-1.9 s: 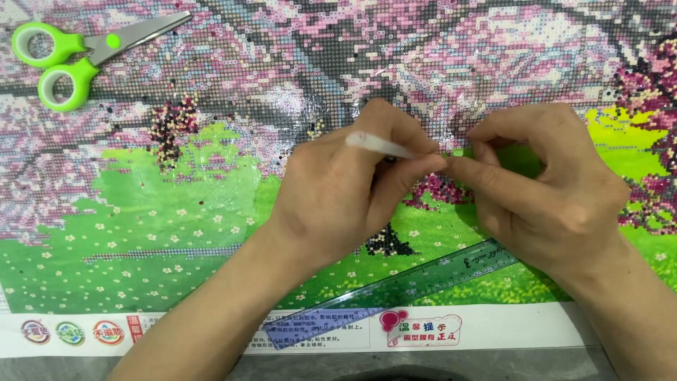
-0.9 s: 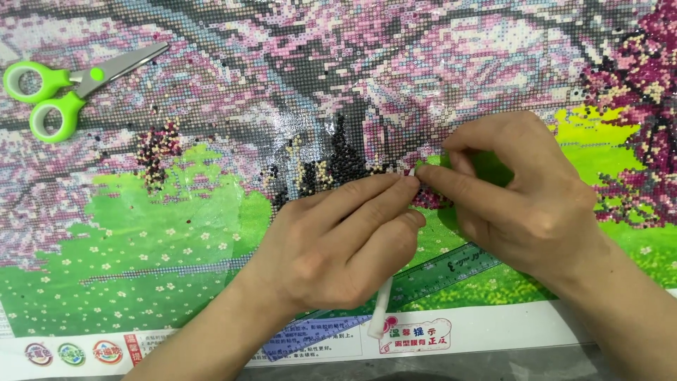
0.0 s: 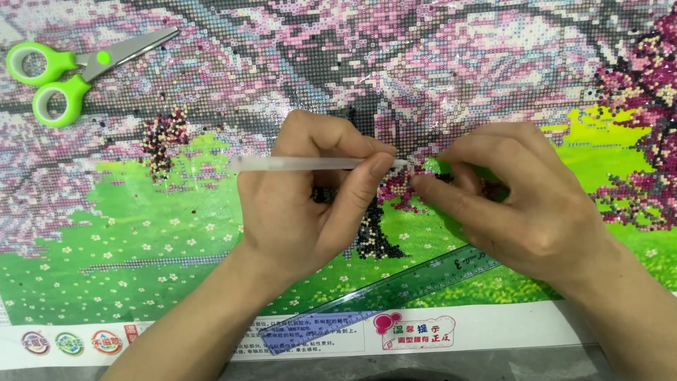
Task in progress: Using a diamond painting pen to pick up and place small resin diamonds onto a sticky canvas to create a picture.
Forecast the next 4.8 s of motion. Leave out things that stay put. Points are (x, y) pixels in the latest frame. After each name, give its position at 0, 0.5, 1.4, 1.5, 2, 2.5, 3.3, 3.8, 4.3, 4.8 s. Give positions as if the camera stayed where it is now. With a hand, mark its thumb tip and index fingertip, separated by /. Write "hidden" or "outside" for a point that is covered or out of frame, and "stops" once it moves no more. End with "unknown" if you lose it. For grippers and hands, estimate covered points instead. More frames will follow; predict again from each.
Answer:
translucent white diamond painting pen: (319, 164) (320, 163) (378, 204) (377, 202) (382, 214) (360, 191) (329, 189) (344, 193) (337, 188) (347, 179)
left hand: (382, 160)/(366, 147) (385, 159)/(370, 153) (424, 209)/(403, 200) (422, 207)/(402, 198) (424, 208)/(403, 208) (411, 201)/(397, 190) (407, 220)/(385, 193) (411, 233)/(387, 212) (400, 218)/(377, 202) (411, 215)/(391, 190)
right hand: (424, 185)/(428, 171) (423, 204)/(420, 185) (439, 219)/(433, 206) (433, 218)/(435, 205) (435, 215)/(435, 205) (433, 226)/(423, 210) (449, 237)/(468, 181) (451, 243)/(471, 181) (452, 243)/(468, 187) (448, 249)/(461, 196)

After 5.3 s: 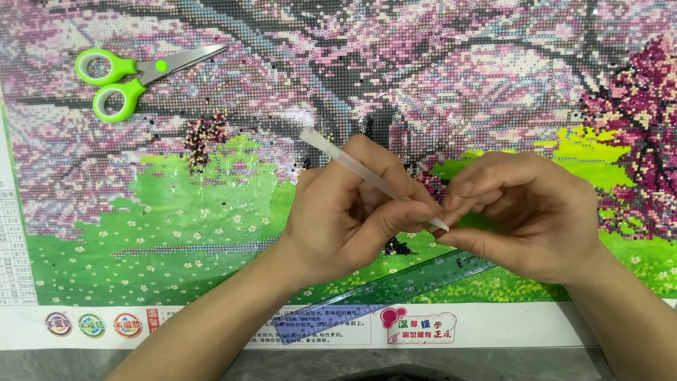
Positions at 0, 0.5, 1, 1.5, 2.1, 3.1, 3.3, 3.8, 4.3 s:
translucent white diamond painting pen: (374, 180) (329, 143) (340, 134) (337, 129) (339, 127) (350, 134) (354, 142) (371, 193) (374, 196)
left hand: (428, 216)/(412, 189) (385, 157)/(362, 145) (391, 144)/(371, 139) (390, 139)/(368, 134) (390, 138)/(369, 133) (396, 140)/(376, 137) (398, 148)/(383, 146) (436, 222)/(429, 196) (438, 226)/(421, 200)
right hand: (451, 245)/(468, 189) (456, 226)/(474, 188) (478, 165)/(487, 162) (471, 166)/(478, 169) (470, 167)/(473, 175) (468, 168)/(472, 171) (466, 169)/(477, 167) (458, 235)/(474, 174) (463, 237)/(476, 175)

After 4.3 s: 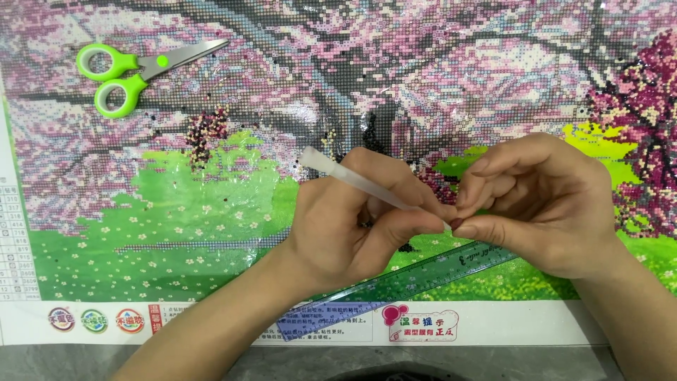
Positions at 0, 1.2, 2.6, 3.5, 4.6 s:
translucent white diamond painting pen: (377, 192) (377, 190) outside outside outside
left hand: (441, 222)/(424, 196) (438, 230)/(424, 196) outside outside outside
right hand: (466, 234)/(480, 171) (466, 236)/(479, 174) (438, 230)/(448, 205) (435, 229)/(447, 218) (438, 230)/(433, 221)

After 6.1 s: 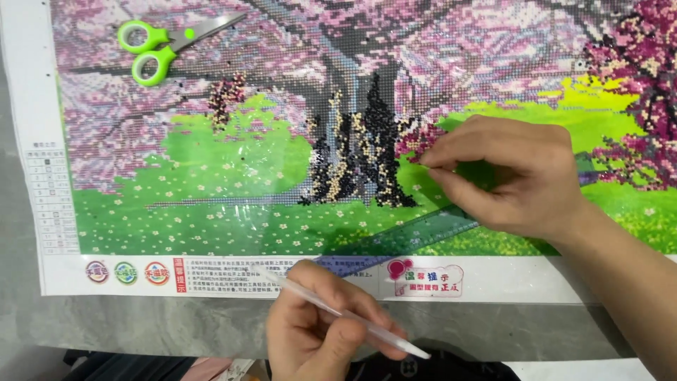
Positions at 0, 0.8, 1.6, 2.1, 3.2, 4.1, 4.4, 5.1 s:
translucent white diamond painting pen: (347, 316) (293, 283) (255, 290) (514, 345) (518, 341) (437, 322) (355, 272) (307, 144)
left hand: (357, 315)/(339, 305) (324, 281)/(307, 279) (293, 290)/(271, 284) outside/(515, 378) (514, 375)/(522, 367) (477, 337)/(452, 325) (382, 286)/(356, 266) (347, 148)/(347, 131)
right hand: (432, 172)/(426, 165) (405, 285)/(403, 272) (407, 246)/(400, 233) (423, 192)/(421, 179) (419, 188)/(423, 184) (417, 190)/(424, 188) (419, 208)/(418, 200) (474, 175)/(487, 152)

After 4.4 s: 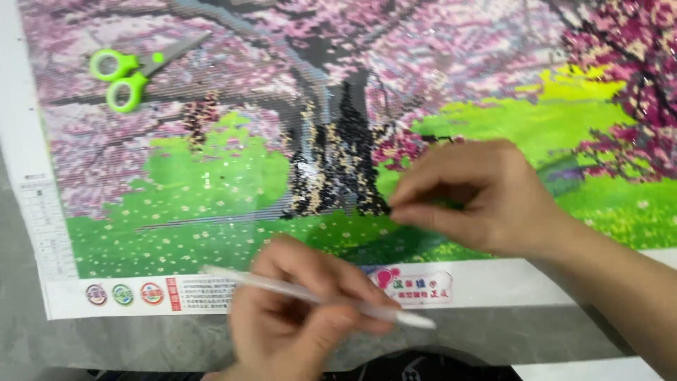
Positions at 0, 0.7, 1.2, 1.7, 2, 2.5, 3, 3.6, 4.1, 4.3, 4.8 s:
translucent white diamond painting pen: (320, 297) (277, 162) (307, 184) (310, 190) (309, 186) (268, 132) (291, 186) (303, 204) (275, 178) (308, 200) outside
left hand: (346, 312)/(324, 290) (317, 163)/(317, 145) (344, 177)/(339, 159) (344, 176)/(343, 160) (342, 170)/(343, 157) (314, 139)/(309, 130) (336, 188)/(335, 180) (351, 201)/(340, 190) (318, 186)/(307, 169) (336, 219)/(338, 203) outside
right hand: (394, 220)/(393, 211) (451, 181)/(462, 157) (434, 184)/(440, 166) (433, 183)/(434, 163) (433, 183)/(431, 166) (432, 176)/(429, 157) (416, 204)/(407, 164) (415, 211)/(411, 178) (415, 197)/(412, 182) (422, 201)/(422, 179) (453, 191)/(457, 177)

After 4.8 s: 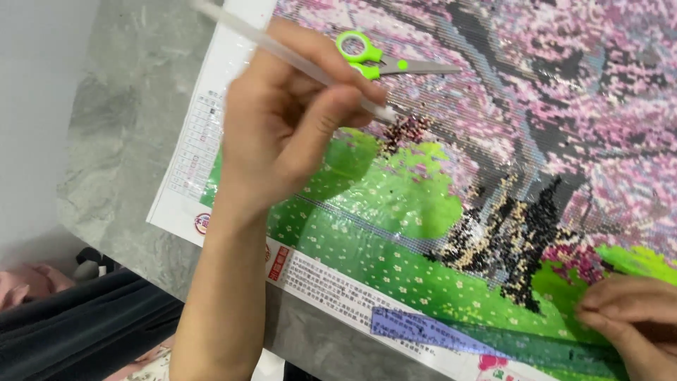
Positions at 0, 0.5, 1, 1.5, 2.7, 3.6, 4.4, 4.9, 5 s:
translucent white diamond painting pen: (296, 60) (356, 103) (356, 106) (382, 126) (512, 247) (519, 264) (518, 265) (518, 266) (520, 257)
left hand: (352, 87)/(350, 75) (374, 133)/(374, 128) (377, 136)/(374, 130) (406, 162)/(405, 147) (555, 259)/(561, 244) (553, 264)/(558, 260) (558, 262)/(559, 262) (559, 262)/(558, 262) (557, 256)/(558, 253)
right hand: (583, 318)/(604, 311) (662, 324)/(661, 310) (655, 326)/(657, 315) (639, 326)/(664, 313) (624, 308)/(616, 305) (617, 305)/(607, 303) stops

